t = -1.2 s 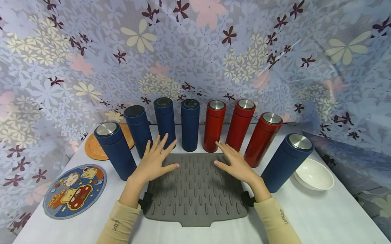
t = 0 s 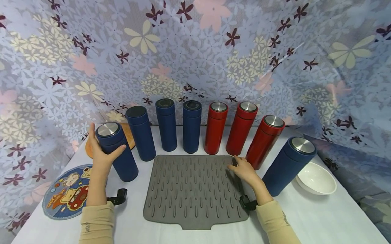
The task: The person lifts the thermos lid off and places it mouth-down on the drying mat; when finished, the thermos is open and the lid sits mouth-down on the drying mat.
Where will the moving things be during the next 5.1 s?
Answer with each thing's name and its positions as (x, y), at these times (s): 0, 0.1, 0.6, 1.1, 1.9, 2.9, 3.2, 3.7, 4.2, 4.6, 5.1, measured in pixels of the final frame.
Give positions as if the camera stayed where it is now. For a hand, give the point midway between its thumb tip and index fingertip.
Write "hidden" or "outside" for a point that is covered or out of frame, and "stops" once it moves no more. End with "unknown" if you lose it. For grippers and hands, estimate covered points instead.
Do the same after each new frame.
blue thermos: (120, 156) (120, 156) (117, 155) (129, 148) (165, 144) (170, 156) (169, 157) (170, 160) (170, 163) (166, 161) (163, 160)
blue thermos lid with silver top: (109, 132) (110, 132) (105, 132) (116, 125) (181, 132) (207, 153) (207, 153) (209, 155) (209, 157) (203, 155) (203, 156)
left hand: (115, 135) (119, 138) (126, 148) (142, 141) (177, 142) (195, 154) (195, 155) (196, 157) (196, 160) (192, 158) (189, 158)
right hand: (235, 159) (235, 161) (235, 162) (235, 163) (234, 155) (212, 141) (212, 143) (213, 146) (213, 150) (206, 148) (208, 149)

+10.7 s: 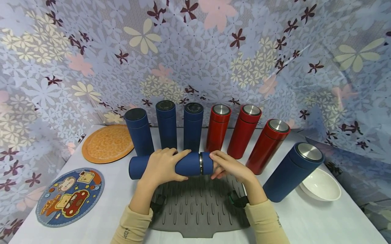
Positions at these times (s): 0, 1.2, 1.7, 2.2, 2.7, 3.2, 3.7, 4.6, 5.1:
blue thermos: hidden (165, 166) (165, 165) (166, 165) (166, 166) (163, 162) (144, 152) (124, 158) (123, 160)
blue thermos lid with silver top: (208, 163) (208, 163) (208, 163) (210, 163) (211, 162) (214, 157) (213, 158) stops

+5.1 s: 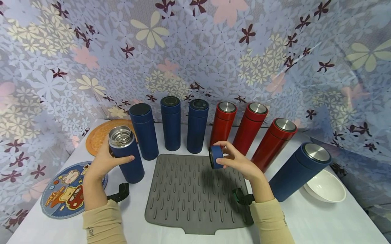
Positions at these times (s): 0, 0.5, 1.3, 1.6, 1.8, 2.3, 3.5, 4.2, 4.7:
blue thermos lid with silver top: (216, 157) (214, 154) (182, 152) (173, 158) (169, 159) (166, 162) stops
right hand: (220, 151) (218, 147) (186, 149) (176, 155) (173, 156) (171, 159) (186, 155) (222, 150) (235, 151)

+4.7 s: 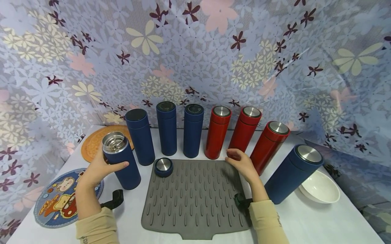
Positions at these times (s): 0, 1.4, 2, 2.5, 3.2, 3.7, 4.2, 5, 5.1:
blue thermos with black top: (141, 137) (141, 137) (141, 137) (141, 135) (143, 135) (151, 133) (164, 139) (180, 150) (181, 153)
left hand: (124, 148) (174, 137) (154, 131) (146, 132) (148, 132) (157, 129) (170, 137) (191, 148) (194, 150)
right hand: (231, 154) (231, 158) (232, 159) (233, 159) (233, 160) (233, 160) (232, 159) (233, 144) (233, 142)

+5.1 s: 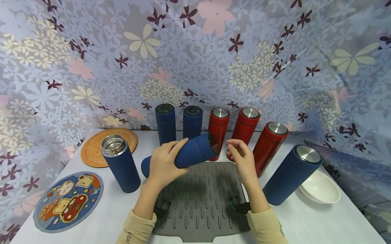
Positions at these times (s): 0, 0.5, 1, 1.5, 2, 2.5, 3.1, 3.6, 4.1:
blue thermos with black top: (180, 155) (181, 161) (184, 164) (183, 166) (177, 168) stops
left hand: (194, 152) (199, 160) (202, 162) (201, 165) (195, 166) stops
right hand: (232, 143) (222, 144) (222, 149) (220, 152) (215, 162) (216, 158) (217, 154) (216, 159) (217, 155)

